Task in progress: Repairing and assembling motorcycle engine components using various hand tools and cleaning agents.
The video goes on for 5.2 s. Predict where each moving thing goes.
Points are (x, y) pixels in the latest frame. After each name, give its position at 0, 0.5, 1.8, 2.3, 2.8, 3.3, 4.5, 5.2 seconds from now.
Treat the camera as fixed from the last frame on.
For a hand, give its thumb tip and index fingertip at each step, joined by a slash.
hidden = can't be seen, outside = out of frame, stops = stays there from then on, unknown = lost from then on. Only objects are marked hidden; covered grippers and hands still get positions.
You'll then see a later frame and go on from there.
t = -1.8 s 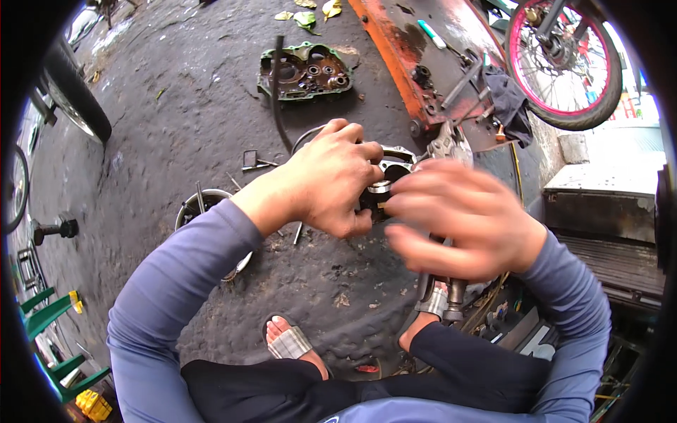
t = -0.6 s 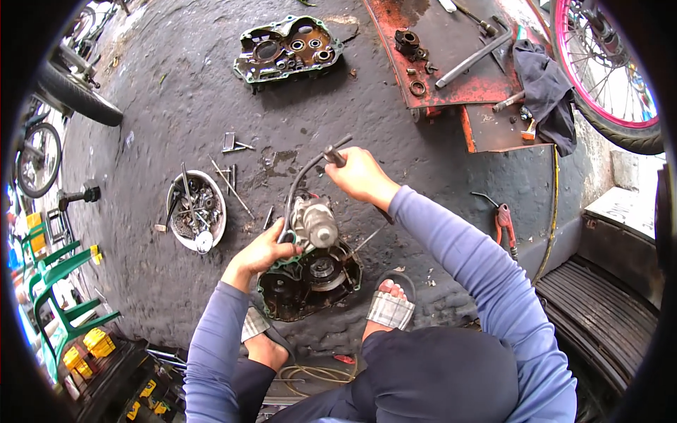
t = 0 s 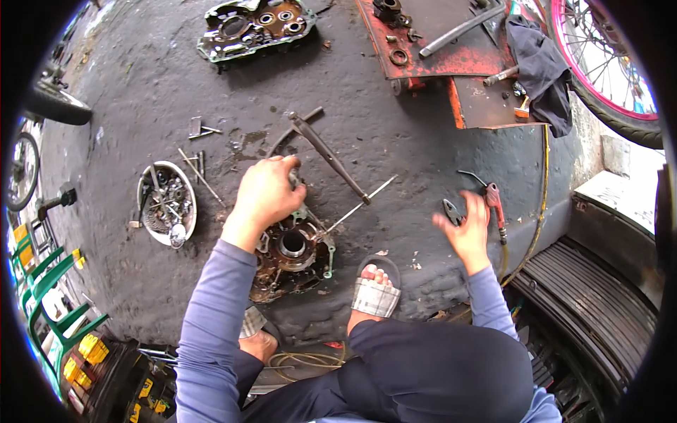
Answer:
red-handled pliers: (455, 215) (439, 241) (368, 255) (366, 249) (361, 253) (362, 253) (354, 255) (365, 255)
right hand: (438, 219)/(459, 195) (439, 255)/(441, 243) (382, 286)/(369, 271) (376, 280)/(372, 274) (367, 277)/(367, 269) (366, 278)/(367, 271) (365, 288)/(360, 268) (374, 271)/(363, 256)

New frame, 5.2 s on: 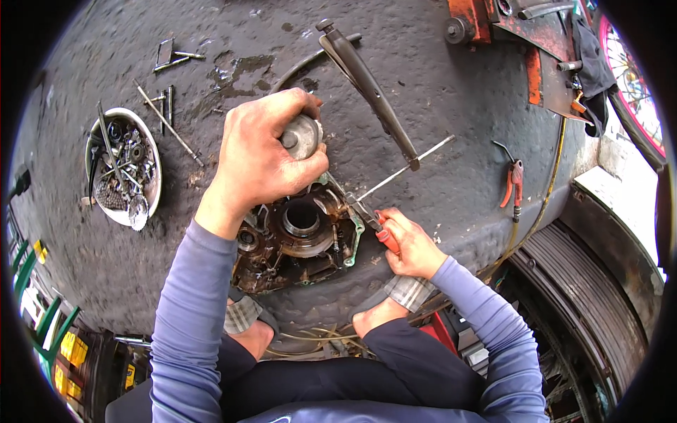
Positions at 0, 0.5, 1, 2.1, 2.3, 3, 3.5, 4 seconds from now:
engine crankcase half with starter motor and long stud: (296, 220) (294, 222) (290, 226) (309, 213) (317, 210) (306, 254) (279, 262) (294, 203)
metal locking pliers: (369, 93) (366, 94) (364, 93) (327, 111) (313, 118) (215, 159) (247, 171) (285, 117)
red-handled pliers: (379, 227) (373, 225) (391, 268) (353, 233) (350, 234) (333, 212) (350, 204) (366, 244)
left hand: (312, 146)/(308, 116) (314, 145)/(309, 116) (313, 144)/(314, 113) (295, 149)/(297, 111) (277, 157)/(295, 124) (191, 190)/(221, 147) (195, 202)/(228, 159) (254, 173)/(262, 120)
right hand: (389, 246)/(378, 229) (371, 241)/(376, 227) (358, 244)/(378, 267) (370, 256)/(365, 234) (367, 257)/(365, 239) (345, 213)/(339, 189) (330, 190)/(327, 170) (379, 244)/(376, 216)

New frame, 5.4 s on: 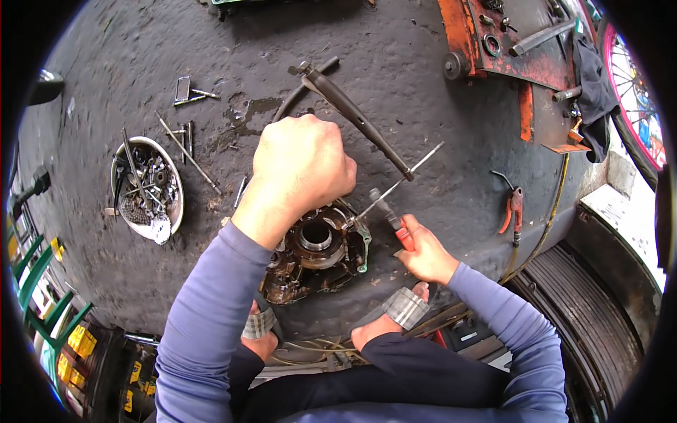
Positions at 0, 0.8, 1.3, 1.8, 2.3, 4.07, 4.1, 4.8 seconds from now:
engine crankcase half with starter motor and long stud: (312, 235) (315, 232) (297, 257) (290, 254) (299, 243) (320, 254) (319, 251) (303, 239)
metal locking pliers: (354, 116) (309, 136) (282, 177) (278, 177) (295, 159) (382, 113) (379, 110) (326, 117)
red-handled pliers: (396, 222) (378, 241) (373, 249) (375, 265) (370, 263) (408, 245) (408, 243) (393, 224)
left hand: (341, 157)/(320, 153) (260, 180)/(268, 169) (224, 207)/(241, 197) (218, 213)/(232, 202) (234, 211)/(247, 196) (343, 173)/(339, 168) (342, 172)/(338, 167) (286, 192)/(283, 179)
right hand: (406, 253)/(399, 229) (396, 244)/(386, 204) (366, 237)/(349, 208) (381, 243)/(365, 222) (382, 266)/(378, 239) (420, 270)/(412, 245) (419, 265)/(410, 239) (402, 218)/(381, 185)

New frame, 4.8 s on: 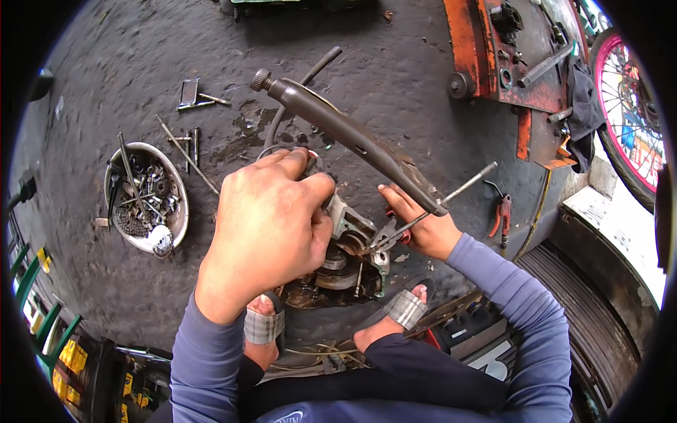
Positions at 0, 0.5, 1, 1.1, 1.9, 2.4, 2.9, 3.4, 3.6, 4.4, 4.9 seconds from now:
engine crankcase half with starter motor and long stud: (333, 254) (327, 255) (323, 256) (329, 254) (330, 255) (312, 264) (310, 266) (313, 261) (288, 248) (270, 242) (264, 242)
metal locking pliers: (354, 137) (349, 130) (349, 129) (360, 127) (357, 124) (333, 126) (332, 143) (405, 189) (382, 192) stops
red-handled pliers: (396, 233) (403, 264) (402, 251) (406, 244) (406, 235) (397, 252) (387, 257) (352, 262) (328, 268) (369, 262) (349, 264)
left hand: (314, 209)/(312, 196) (309, 202)/(309, 188) (311, 196)/(306, 186) (315, 192)/(312, 182) (310, 191)/(310, 180) (289, 195)/(292, 179) (280, 212)/(286, 162) (341, 305)/(307, 251) (308, 291)/(280, 251) (279, 299)/(249, 269) (291, 301)/(256, 272)
right hand: (403, 227)/(385, 196) (421, 289)/(423, 271) (419, 264)/(418, 245) (420, 255)/(415, 235) (416, 237)/(413, 225) (412, 270)/(411, 252) (397, 265)/(393, 247) (366, 279)/(358, 259) (345, 285)/(332, 255) (378, 277)/(363, 246) (357, 273)/(335, 238)

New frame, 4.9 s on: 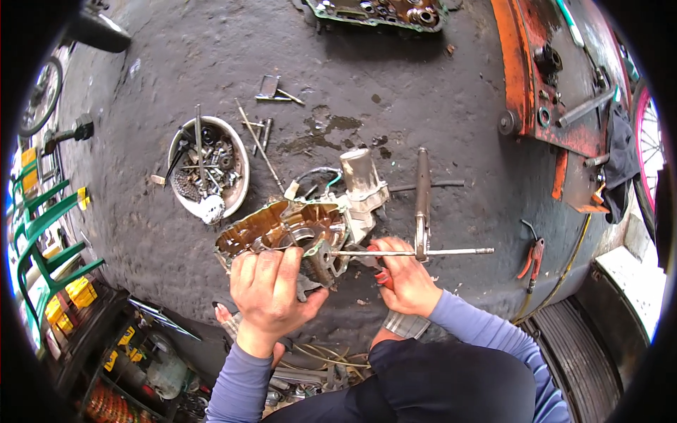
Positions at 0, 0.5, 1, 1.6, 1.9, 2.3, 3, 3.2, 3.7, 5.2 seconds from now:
engine crankcase half with starter motor and long stud: (310, 226) (305, 231) (302, 231) (318, 229) (317, 225) (310, 228) (287, 228) (289, 227) (293, 231) (291, 223)
metal locking pliers: (422, 203) (423, 204) (421, 203) (419, 202) (402, 197) (412, 198) (416, 201) (422, 201) (423, 200) (423, 194)
red-handled pliers: (381, 271) (365, 259) (376, 264) (348, 266) (338, 260) (343, 259) (359, 282) (368, 269) (357, 272) (366, 263)
left hand: (320, 287)/(297, 250) (325, 282)/(296, 247) (323, 282)/(299, 248) (310, 279)/(289, 244) (311, 274)/(287, 239) (309, 272)/(289, 233) (330, 277)/(316, 235) stops
right hand: (386, 282)/(374, 243) (373, 270)/(371, 233) (386, 272)/(380, 239) (353, 279)/(353, 248) (345, 272)/(349, 249) (346, 269)/(352, 247) (337, 325)/(346, 311) (366, 286)/(372, 269) (344, 304)/(351, 289) (364, 272)/(373, 263)

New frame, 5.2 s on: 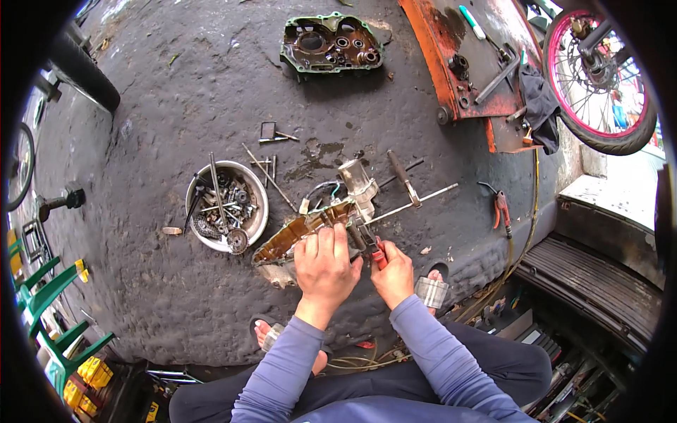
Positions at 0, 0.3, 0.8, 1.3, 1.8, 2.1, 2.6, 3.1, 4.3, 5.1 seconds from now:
engine crankcase half with starter motor and long stud: (317, 225) (319, 226) (310, 233) (309, 231) (321, 224) (331, 224) (338, 221) (333, 224) (325, 246) (333, 246)
metal locking pliers: (403, 177) (404, 178) (397, 178) (397, 182) (403, 179) (401, 181) (388, 185) (390, 186) (411, 196) (407, 196)
red-handled pliers: (374, 249) (375, 247) (384, 256) (379, 260) (381, 236) (423, 257) (396, 251) (389, 247) (401, 290) (414, 282)
left hand: (354, 260)/(341, 225) (356, 262)/(342, 227) (361, 260)/(347, 227) (357, 261)/(342, 227) (350, 263)/(336, 228) (344, 260)/(327, 227) (337, 262)/(323, 228) (342, 261)/(324, 230) (378, 265)/(374, 246) (393, 270)/(387, 249)
right hand: (375, 256)/(380, 246) (376, 253)/(378, 240) (384, 282)/(384, 273) (378, 287)/(377, 283) (383, 245)/(379, 220) (439, 271)/(423, 248) (407, 263)/(399, 239) (406, 264)/(395, 245) (387, 292)/(391, 294) (407, 283)/(411, 291)

